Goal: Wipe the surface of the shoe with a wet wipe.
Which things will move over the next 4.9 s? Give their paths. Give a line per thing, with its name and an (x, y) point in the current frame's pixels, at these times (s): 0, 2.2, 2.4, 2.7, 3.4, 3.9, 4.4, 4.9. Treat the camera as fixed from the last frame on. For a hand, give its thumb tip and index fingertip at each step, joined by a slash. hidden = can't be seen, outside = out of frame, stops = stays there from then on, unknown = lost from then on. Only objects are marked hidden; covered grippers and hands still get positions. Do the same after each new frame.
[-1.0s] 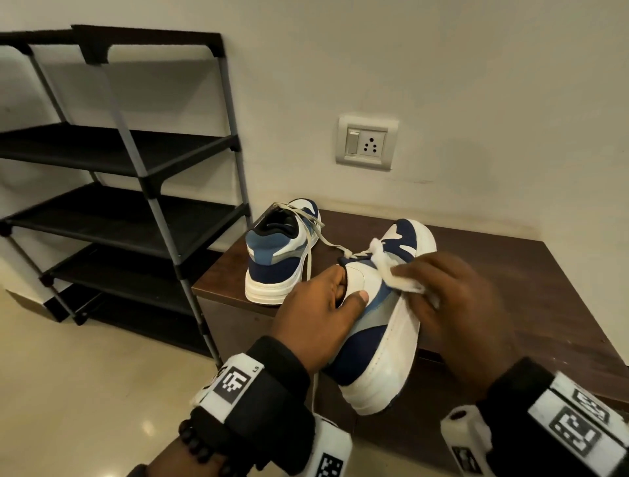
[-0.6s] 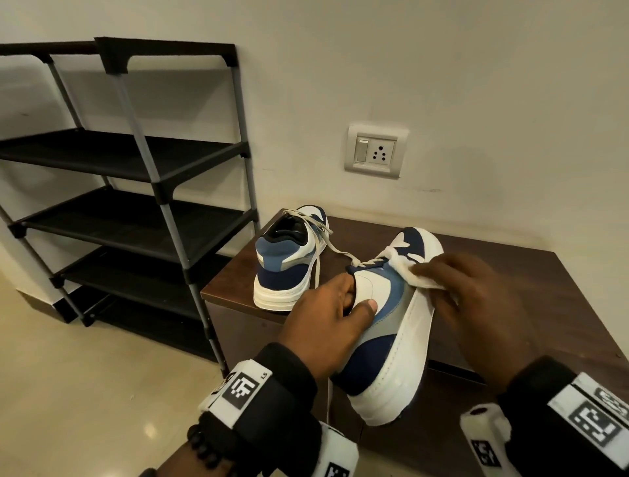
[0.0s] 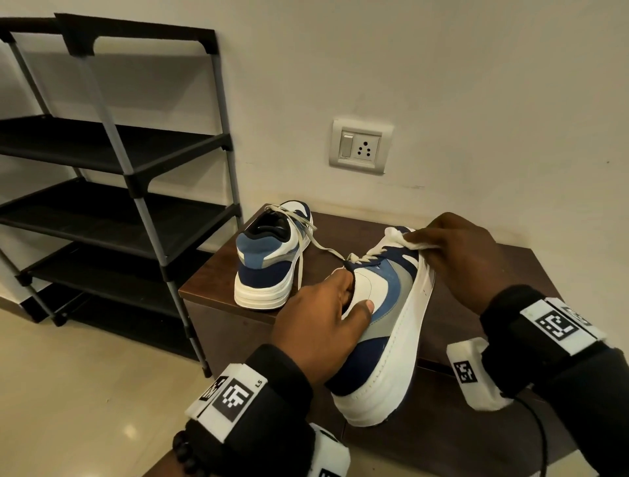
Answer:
blue and white sneaker: (385, 320) hidden (377, 289) (378, 319) (379, 324) (383, 324) (414, 332) (457, 308)
white wet wipe: (406, 241) hidden (360, 291) (389, 280) (392, 302) (414, 284) (475, 277) (511, 275)

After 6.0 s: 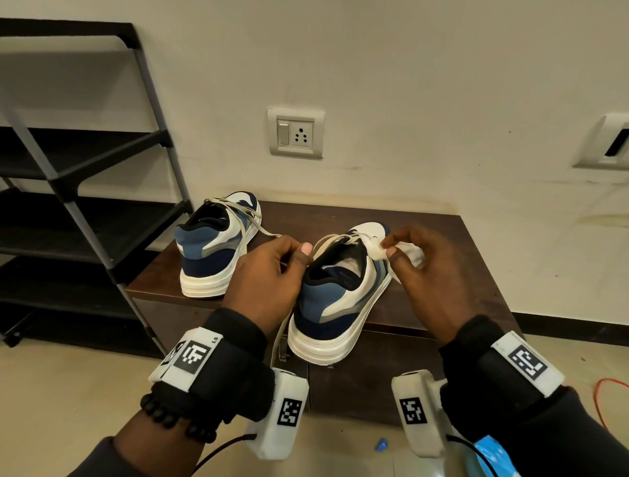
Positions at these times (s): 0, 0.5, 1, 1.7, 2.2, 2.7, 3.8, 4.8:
blue and white sneaker: (340, 292) (338, 291) (338, 294) (354, 289) (354, 286) (362, 289) (361, 287) (356, 285)
white wet wipe: (391, 251) (376, 263) (351, 286) (391, 276) (361, 272) (401, 282) (356, 304) (340, 282)
left hand: (307, 245)/(312, 259) (340, 316)/(325, 281) (342, 315)/(322, 286) (367, 307)/(338, 283) (364, 313)/(347, 278) (356, 317)/(357, 279) (344, 293)/(358, 273) (321, 292)/(351, 274)
right hand: (393, 250)/(385, 245) (366, 262)/(363, 258) (341, 284)/(341, 285) (391, 261)/(377, 248) (364, 270)/(361, 262) (397, 282)/(394, 263) (372, 308)/(372, 288) (354, 297)/(354, 279)

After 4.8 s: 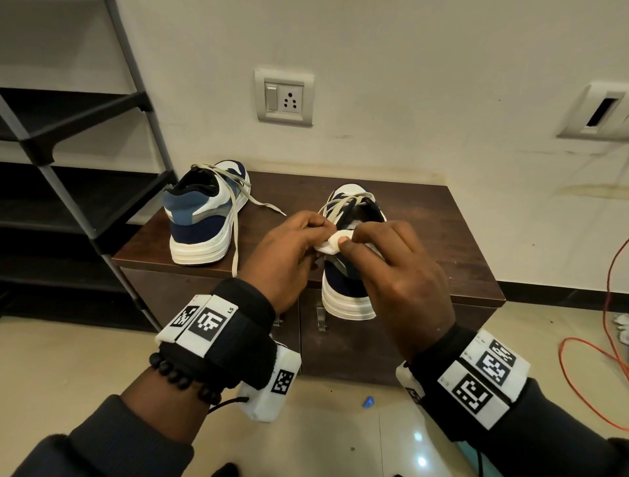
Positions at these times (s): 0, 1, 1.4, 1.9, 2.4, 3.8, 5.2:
white wet wipe: (335, 242) (327, 308) (330, 304) (341, 284) (348, 260) (394, 244) (377, 239)
left hand: (315, 254)/(345, 236) (328, 245)/(345, 230) (329, 244)/(344, 229) (328, 243)/(344, 229) (327, 244)/(343, 229) (330, 274)/(334, 249) (329, 269)/(324, 257)
right hand: (349, 255)/(348, 239) (354, 337)/(341, 324) (359, 327)/(349, 311) (364, 302)/(357, 290) (366, 291)/(362, 277) (393, 240)/(392, 223) (380, 237)/(376, 229)

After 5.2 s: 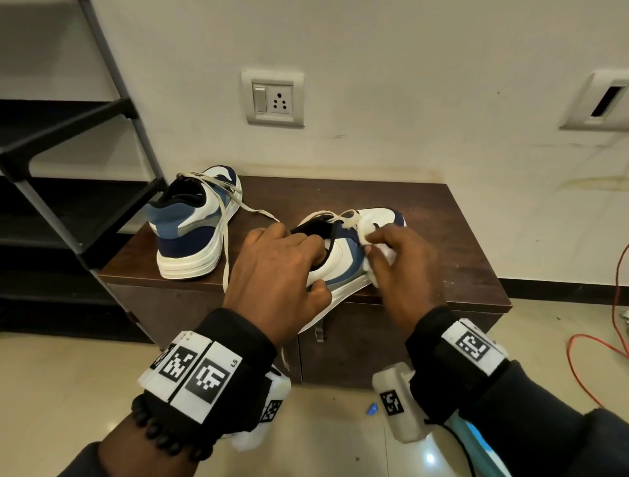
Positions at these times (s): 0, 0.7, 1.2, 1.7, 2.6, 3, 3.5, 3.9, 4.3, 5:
blue and white sneaker: (336, 262) (331, 259) (332, 258) (346, 256) (353, 253) (378, 255) (377, 247) stops
blue and white sneaker: (194, 222) (194, 222) (194, 222) (194, 222) (194, 222) (194, 222) (194, 222) (207, 209) (201, 240) (217, 245)
white wet wipe: (374, 246) (343, 253) (361, 248) (510, 218) (471, 246) (447, 223) (417, 214) (407, 180) (347, 208) (217, 264)
left hand: (323, 281)/(316, 269) (327, 282)/(316, 269) (322, 283)/(315, 269) (334, 279)/(336, 236) (356, 250)/(327, 229) (375, 212)/(373, 203) (337, 219)/(339, 242) (224, 226)/(189, 208) (227, 228)/(215, 214) (202, 249)/(209, 262)
right hand: (376, 245)/(372, 236) (341, 257)/(337, 251) (357, 256)/(355, 253) (506, 206)/(506, 201) (481, 243)/(465, 234) (459, 220)/(441, 208) (426, 211)/(412, 199) (419, 177)/(408, 159) (359, 199)/(347, 179) (243, 271)/(227, 257)

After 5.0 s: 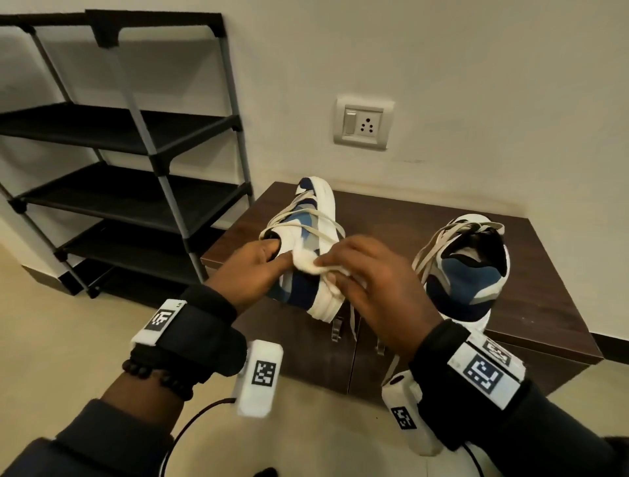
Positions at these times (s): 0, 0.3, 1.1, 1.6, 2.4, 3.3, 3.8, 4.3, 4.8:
blue and white sneaker: (307, 248) (303, 247) (298, 247) (295, 244) (296, 239) (295, 241) (296, 245) (302, 245) (303, 245)
white wet wipe: (314, 264) (319, 231) (306, 226) (291, 246) (299, 262) (293, 258) (302, 253) (303, 233) (306, 226)
left hand: (299, 249)/(300, 261) (292, 238)/(295, 264) (277, 235)/(289, 249) (289, 254)/(292, 253) (303, 266)/(298, 241) (299, 269)/(297, 246) (298, 270)/(295, 250) (296, 270)/(301, 245) (299, 270)/(303, 246)
right hand: (336, 274)/(323, 259) (329, 247)/(321, 237) (313, 241)/(299, 229) (307, 257)/(292, 247) (321, 269)/(304, 260) (315, 273)/(298, 261) (322, 267)/(305, 254) (311, 252)/(299, 241) (317, 250)/(305, 236)

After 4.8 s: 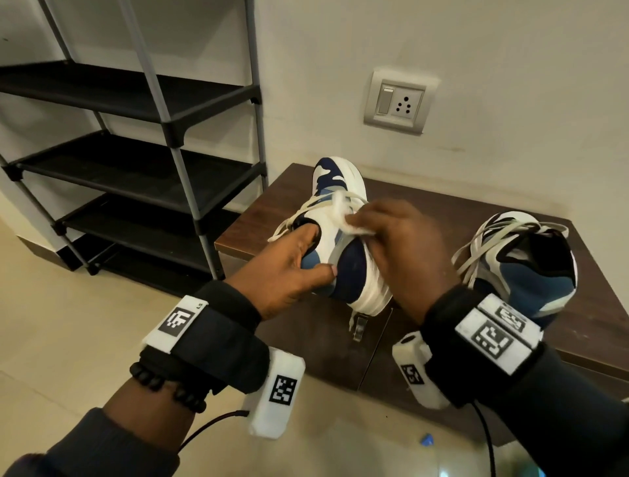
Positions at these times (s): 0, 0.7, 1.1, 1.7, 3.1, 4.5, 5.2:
blue and white sneaker: (339, 236) (334, 230) (340, 251) (348, 243) (339, 260) (340, 262) (344, 260)
white wet wipe: (346, 215) (326, 250) (365, 262) (377, 257) (368, 216) (339, 215) (408, 201)
left hand: (335, 266)/(339, 238) (334, 267)/(340, 246) (310, 251)/(319, 244) (363, 255)/(347, 231) (324, 237)/(327, 221) (327, 241)/(336, 226) (321, 243)/(331, 222)
right hand: (357, 244)/(343, 227) (350, 268)/(336, 247) (377, 264)/(357, 255) (378, 254)/(369, 234) (376, 241)/(370, 220) (352, 246)/(347, 223) (409, 216)/(401, 202)

